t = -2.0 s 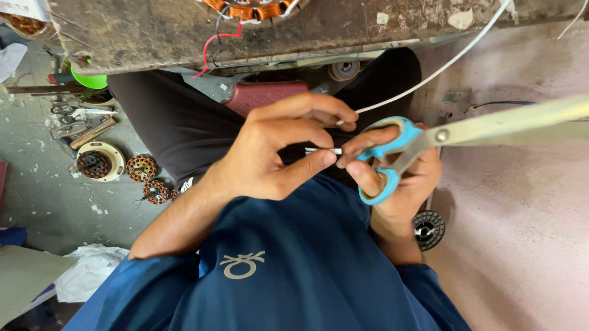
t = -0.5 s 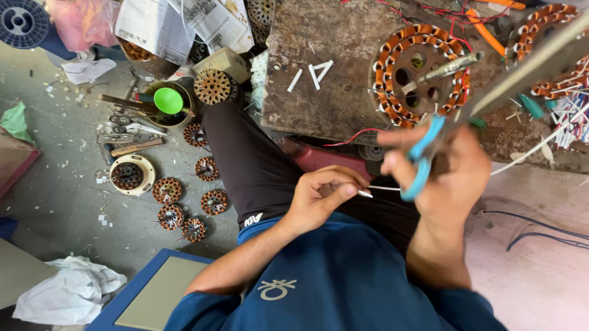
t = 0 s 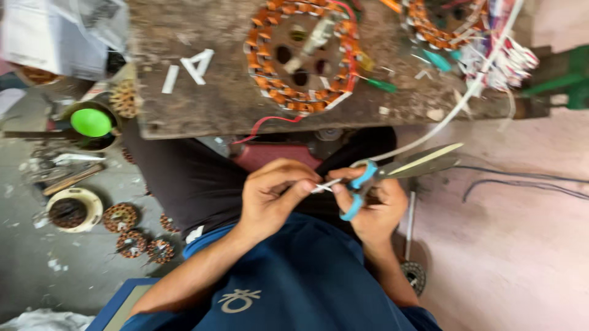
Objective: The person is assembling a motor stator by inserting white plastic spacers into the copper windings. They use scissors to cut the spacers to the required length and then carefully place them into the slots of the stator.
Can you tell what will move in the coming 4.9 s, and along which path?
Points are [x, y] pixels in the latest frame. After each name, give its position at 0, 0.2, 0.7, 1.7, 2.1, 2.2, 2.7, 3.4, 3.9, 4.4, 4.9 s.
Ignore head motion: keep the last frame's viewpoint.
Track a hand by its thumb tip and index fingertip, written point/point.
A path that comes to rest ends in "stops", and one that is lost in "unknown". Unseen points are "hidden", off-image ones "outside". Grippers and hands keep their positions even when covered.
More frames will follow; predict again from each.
blue-handled scissors: [382, 175] [386, 189] [397, 184] [409, 186] [389, 176] [383, 178] [430, 195] [357, 205] [361, 196] [358, 195] [397, 202]
long white sleeve tube: [451, 116] [458, 126] [459, 126] [451, 131] [452, 129] [451, 129] [446, 131] [446, 137] [449, 142] [446, 141] [450, 133]
bunch of short white sleeve pieces: [320, 188] [343, 182] [353, 175] [356, 176] [347, 176] [350, 177] [337, 177] [376, 179] [381, 182] [378, 182] [373, 183]
left hand: [313, 184]/[317, 178] [323, 180]/[324, 175] [334, 174]/[333, 168] [338, 176]/[331, 154] [337, 180]/[341, 163] [337, 184]/[340, 169] [331, 175]/[330, 175] [346, 174]/[341, 182] [356, 177]/[347, 186] [354, 177]/[347, 188] [351, 179]/[346, 187]
right hand: [337, 185]/[350, 174] [343, 179]/[365, 172] [345, 178]/[368, 169] [350, 176]/[375, 167] [345, 177]/[365, 165] [343, 176]/[357, 168] [390, 236]/[391, 191] [361, 260]/[353, 231] [364, 253]/[346, 225] [360, 251]/[345, 227] [370, 249]/[361, 219]

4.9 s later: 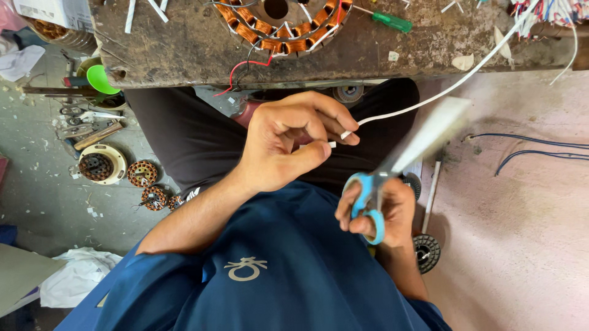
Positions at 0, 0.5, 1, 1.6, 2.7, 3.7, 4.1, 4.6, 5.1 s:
blue-handled scissors: [387, 172] [394, 143] [384, 102] [471, 62] outside outside stops
long white sleeve tube: [457, 85] [463, 61] [523, 15] outside outside outside outside outside outside
bunch of short white sleeve pieces: [330, 144] [308, 156] [277, 106] [192, 28] outside stops
copper-wound stator with red lead wires: [283, 18] [283, 18] [283, 18] [283, 18] [283, 18] [283, 18] outside outside outside
left hand: [330, 144]/[323, 152] [308, 166]/[307, 160] [256, 113]/[260, 109] [178, 43]/[171, 36] [312, 97]/[304, 55] unknown
right hand: [353, 224]/[350, 190] [323, 158]/[345, 143] [306, 119]/[337, 90] [380, 74]/[418, 66] [405, 20]/outside [375, 21]/outside [358, 18]/outside [355, 55]/[361, 43] [344, 59]/[356, 50]

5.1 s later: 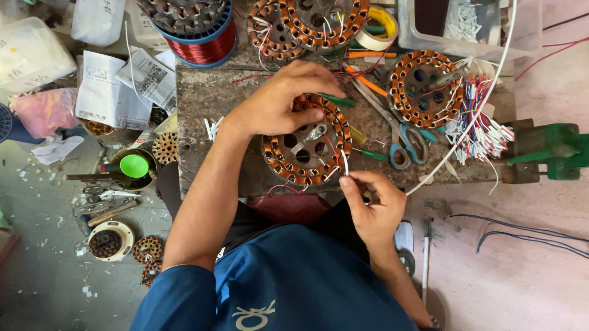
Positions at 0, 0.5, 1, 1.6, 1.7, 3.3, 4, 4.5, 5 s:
long white sleeve tube: [465, 132] [472, 135] [473, 139] [463, 141] [461, 142] [420, 187] [410, 180] [406, 181] [404, 181]
copper-wound stator with red lead wires: [306, 141] [309, 140] [308, 138] [309, 137] [308, 137] hidden [306, 167] [310, 145] [311, 145]
left hand: [318, 121]/[333, 105] [310, 110]/[313, 99] [307, 100]/[306, 92] [303, 94]/[301, 86] [303, 94]/[301, 86] unknown
right hand: [344, 180]/[351, 173] [339, 172]/[346, 169] [326, 168]/[333, 169] [325, 174]/[330, 170] [327, 174]/[330, 171] [326, 175]/[327, 170] [325, 169]/[326, 164] [327, 161]/[325, 160] [323, 159]/[325, 159]

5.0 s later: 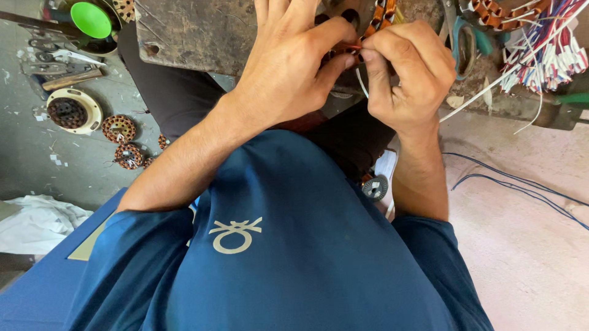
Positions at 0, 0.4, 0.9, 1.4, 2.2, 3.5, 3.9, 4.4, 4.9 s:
long white sleeve tube: [479, 95] [477, 95] [479, 102] [479, 102] [477, 104] [484, 108] stops
left hand: [344, 62]/[347, 42] [345, 61]/[348, 44] [346, 65]/[351, 49] [343, 61]/[355, 44] [348, 56]/[352, 45] [351, 44]/[356, 37] [343, 53]/[350, 41] [333, 48]/[345, 41] [337, 48]/[346, 36]
right hand: [365, 43]/[371, 41] [363, 42]/[369, 41] [357, 94]/[354, 76] [349, 82]/[343, 80] [358, 84]/[346, 82] [366, 45]/[375, 40] [363, 45]/[370, 41] [362, 44]/[368, 42] [366, 41]/[370, 37]

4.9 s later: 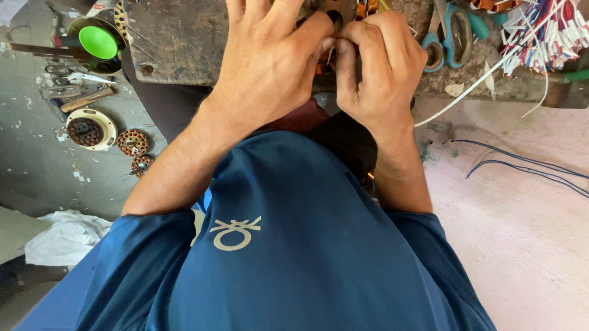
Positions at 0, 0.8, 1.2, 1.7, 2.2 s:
long white sleeve tube: [469, 89] [472, 87] [481, 83] [488, 86] [512, 84]
copper-wound stator with red lead wires: [333, 20] [332, 20] [334, 20] [331, 16] [327, 8]
right hand: [345, 35]/[346, 31] [352, 38]/[353, 29] [354, 50]/[349, 39] [344, 46]/[355, 41] [338, 53]/[347, 45]

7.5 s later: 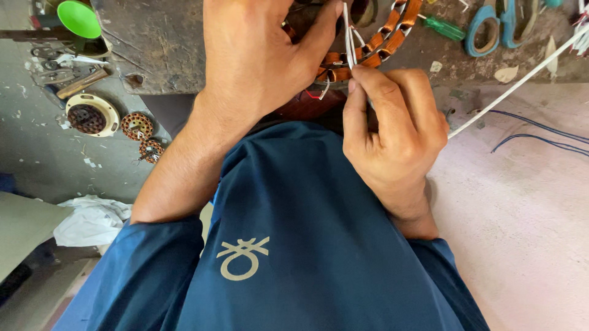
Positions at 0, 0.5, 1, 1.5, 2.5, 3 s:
blue-handled scissors: [495, 14] [495, 14] [495, 14] [495, 14] [495, 14] outside
long white sleeve tube: [502, 97] [498, 94] [517, 93] outside outside [525, 226]
copper-wound stator with red lead wires: hidden [345, 20] [346, 9] outside [373, 9] [373, 9]
right hand: [357, 78]/[358, 71] [353, 78]/[354, 73] [353, 77]/[356, 77] [360, 96]/[363, 90] [421, 172]/[440, 176] [510, 57]/[551, 25]

